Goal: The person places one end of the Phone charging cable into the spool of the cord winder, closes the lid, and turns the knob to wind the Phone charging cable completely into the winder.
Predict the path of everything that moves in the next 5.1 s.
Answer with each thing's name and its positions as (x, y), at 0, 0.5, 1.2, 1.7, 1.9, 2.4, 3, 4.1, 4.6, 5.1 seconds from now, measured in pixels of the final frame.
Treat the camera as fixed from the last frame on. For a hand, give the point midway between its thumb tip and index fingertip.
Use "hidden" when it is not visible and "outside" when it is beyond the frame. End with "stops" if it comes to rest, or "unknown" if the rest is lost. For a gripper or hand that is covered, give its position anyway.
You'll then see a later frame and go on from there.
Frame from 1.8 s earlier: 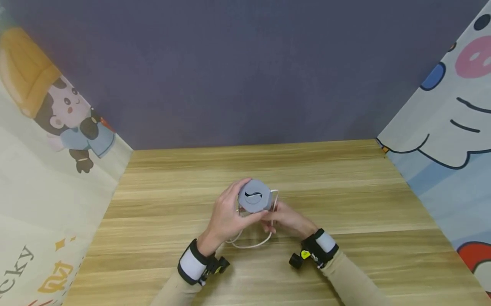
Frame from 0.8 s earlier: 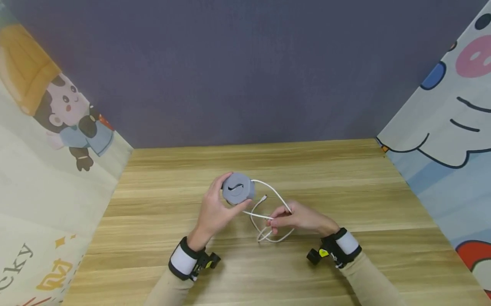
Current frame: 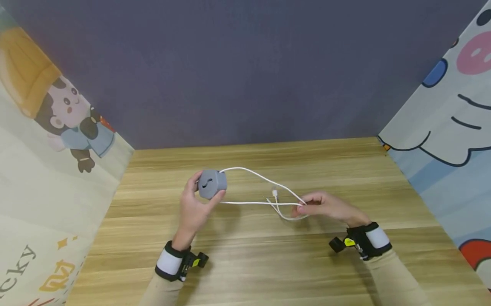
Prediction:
gray cord winder: (212, 184) (198, 185) (185, 185) (183, 186) (183, 186) (184, 185) (187, 181) (265, 204) (282, 220) (283, 220)
white charging cable: (261, 203) (258, 201) (255, 201) (259, 202) (260, 202) (261, 202) (260, 192) (273, 174) (266, 184) (265, 185)
left hand: (213, 183) (199, 184) (184, 184) (182, 184) (181, 185) (183, 183) (186, 179) (269, 205) (285, 221) (285, 222)
right hand: (301, 213) (312, 208) (323, 202) (335, 205) (336, 204) (338, 201) (332, 191) (302, 172) (294, 174) (288, 175)

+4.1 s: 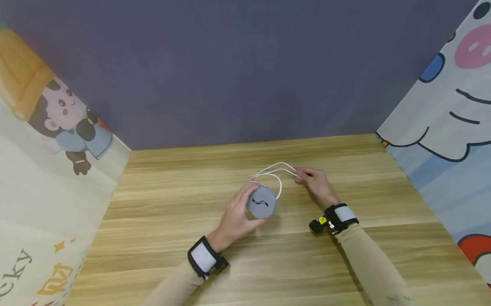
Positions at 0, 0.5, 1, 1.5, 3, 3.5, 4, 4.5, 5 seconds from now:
gray cord winder: (262, 202) (279, 218) (279, 218) (276, 214) (280, 213) (281, 209) (283, 201) (280, 198) (275, 200)
white charging cable: (270, 173) (263, 182) (262, 184) (263, 182) (259, 183) (258, 181) (257, 179) (264, 174) (257, 182)
left hand: (265, 204) (282, 219) (282, 220) (279, 216) (287, 218) (290, 211) (291, 199) (285, 198) (279, 201)
right hand: (299, 170) (291, 172) (285, 173) (284, 173) (298, 175) (291, 206) (282, 208) stops

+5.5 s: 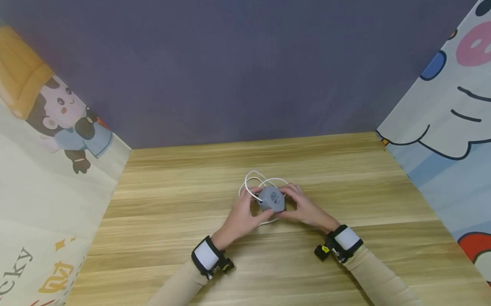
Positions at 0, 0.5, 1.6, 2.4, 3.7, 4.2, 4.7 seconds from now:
left hand: (271, 202) (259, 201) (246, 195) (259, 198) (265, 191) (267, 193) (266, 198)

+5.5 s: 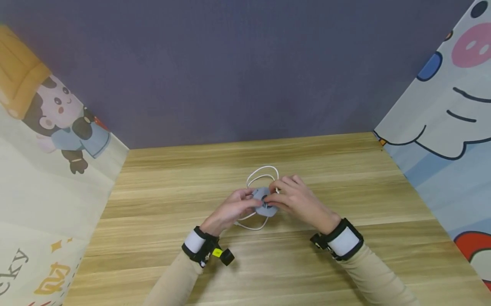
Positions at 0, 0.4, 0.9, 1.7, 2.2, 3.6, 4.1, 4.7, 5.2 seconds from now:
right hand: (270, 205) (270, 204) (269, 200) (270, 197) (270, 195) (273, 193) (271, 191) (269, 199) (273, 200)

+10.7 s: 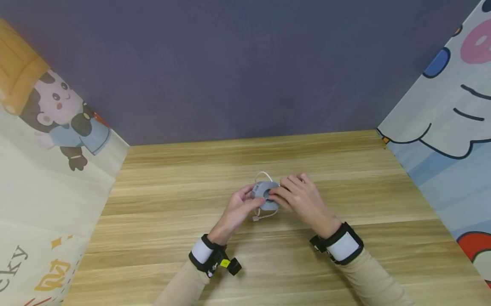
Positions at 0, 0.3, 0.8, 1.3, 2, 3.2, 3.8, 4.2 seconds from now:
white charging cable: (263, 173) (262, 172) (264, 176) (264, 177) (264, 177) (265, 181) (267, 185) (267, 185)

